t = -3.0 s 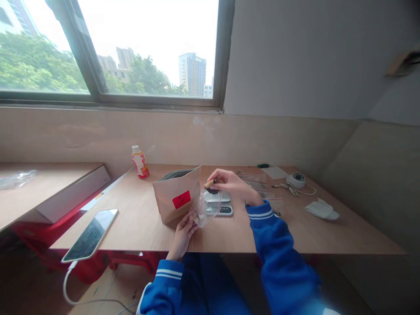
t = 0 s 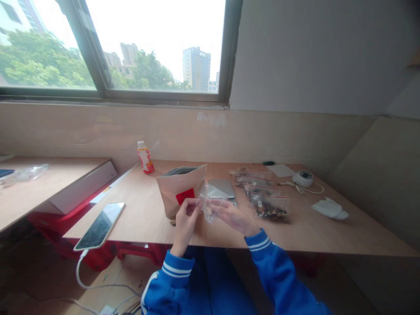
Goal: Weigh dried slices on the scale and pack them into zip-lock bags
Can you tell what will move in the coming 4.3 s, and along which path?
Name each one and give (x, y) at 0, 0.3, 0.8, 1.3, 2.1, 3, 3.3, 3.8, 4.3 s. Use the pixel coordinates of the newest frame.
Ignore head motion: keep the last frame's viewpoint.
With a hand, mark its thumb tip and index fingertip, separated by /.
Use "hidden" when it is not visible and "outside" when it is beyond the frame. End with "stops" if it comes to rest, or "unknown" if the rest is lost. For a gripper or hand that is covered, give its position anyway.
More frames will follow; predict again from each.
clear zip-lock bag: (209, 207) (189, 199) (141, 205) (145, 212) stops
clear zip-lock bag of dried slices: (271, 208) (271, 208) (271, 208) (271, 208) (271, 208) (269, 209) (274, 216) (212, 234) (208, 237)
dark dried slice: (173, 223) (173, 223) (173, 223) (173, 223) (180, 170) hidden hidden hidden hidden
left hand: (201, 205)/(199, 203) (173, 203)/(172, 198) (131, 216)/(125, 208) (161, 218)/(161, 209) (186, 171)/(183, 165) (157, 213)/(158, 211) (148, 215)/(154, 216) (210, 223)/(214, 227) (207, 229)/(209, 231)
right hand: (214, 208)/(207, 202) (214, 191)/(209, 180) (183, 168)/(175, 166) (194, 178)/(185, 176) (244, 214)/(237, 213) (271, 200)/(269, 196) (275, 203)/(274, 205) (216, 223)/(211, 228) (211, 227)/(210, 232)

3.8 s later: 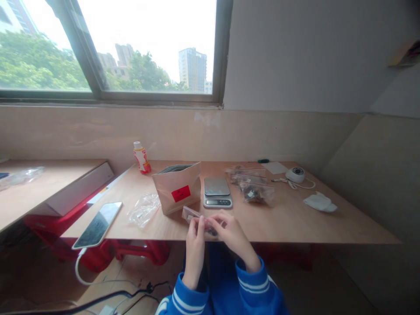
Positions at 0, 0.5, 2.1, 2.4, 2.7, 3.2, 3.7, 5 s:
clear zip-lock bag of dried slices: (202, 223) (198, 226) (190, 208) (186, 214) (185, 213) (186, 210) (185, 210) (188, 206)
handful of dried slices: hidden hidden hidden hidden hidden hidden (193, 202) (177, 159)
left hand: (204, 218)/(208, 222) (202, 224)/(204, 226) (197, 214)/(195, 206) (197, 219)/(195, 214) (196, 219)/(195, 213) (193, 214)/(195, 213) stops
right hand: (209, 217)/(206, 222) (205, 221)/(205, 227) (198, 204)/(191, 205) (193, 222)/(179, 215) (191, 215)/(184, 213) (191, 209)/(187, 210) (190, 210)/(184, 205) (176, 164)/(173, 157)

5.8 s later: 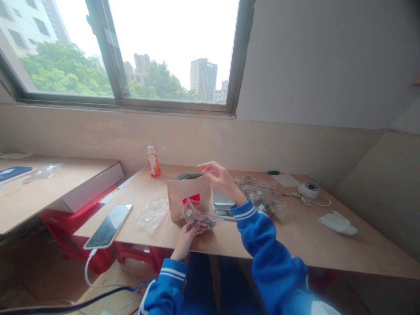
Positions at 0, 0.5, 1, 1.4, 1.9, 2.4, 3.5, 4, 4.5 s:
clear zip-lock bag of dried slices: (199, 214) (198, 218) (199, 218) (200, 216) (200, 216) (200, 215) (196, 217) (203, 220) (211, 219)
handful of dried slices: hidden hidden hidden (212, 198) (193, 177) (197, 172) hidden hidden hidden
right hand: (206, 174)/(199, 169) (208, 221)/(203, 216) (207, 223)/(203, 218) (214, 201)/(211, 196) (192, 179)/(186, 178) (190, 172)/(191, 173) (210, 214)/(202, 216) (204, 222)/(200, 222) unknown

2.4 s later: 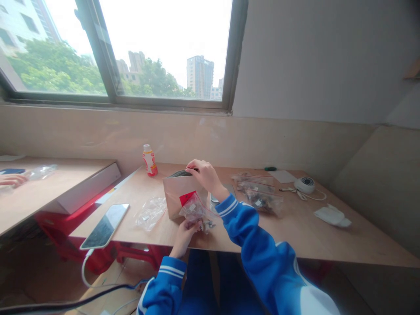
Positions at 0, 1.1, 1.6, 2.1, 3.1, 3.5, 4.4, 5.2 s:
clear zip-lock bag of dried slices: (198, 213) (194, 214) (201, 218) (209, 216) stops
handful of dried slices: hidden hidden hidden hidden hidden (215, 213) (192, 164) (188, 176)
right hand: (186, 170)/(187, 170) (207, 211)/(200, 213) (201, 219)/(197, 219) unknown

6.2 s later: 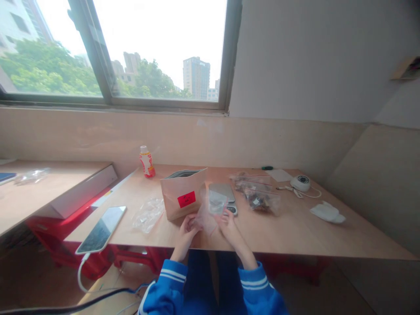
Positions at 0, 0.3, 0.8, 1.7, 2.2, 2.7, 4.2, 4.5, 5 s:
clear zip-lock bag of dried slices: (211, 214) (218, 219) (210, 223) (150, 210) stops
clear zip-lock bag of dried slices: (263, 200) (263, 200) (263, 200) (262, 204) (261, 207) (241, 236) (240, 235) (211, 229) (200, 216)
left hand: (201, 224)/(198, 218) (208, 223)/(209, 219) (195, 220)/(197, 224) (143, 203)/(132, 207) (152, 210)/(151, 204) (226, 230)/(224, 236) (204, 229)/(210, 226) (218, 237)/(213, 221) (208, 222)/(202, 210)

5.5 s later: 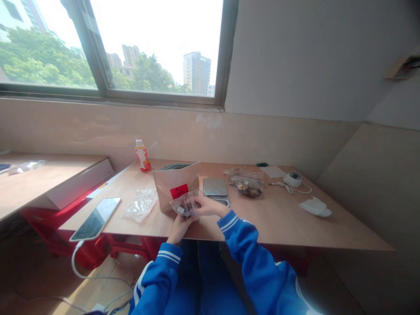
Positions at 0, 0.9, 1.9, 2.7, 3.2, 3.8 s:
handful of dried slices: hidden (198, 202) (180, 166) hidden hidden hidden
right hand: (191, 212)/(183, 207) (196, 205)/(190, 205) (181, 167)/(176, 166) (203, 202)/(195, 204) unknown

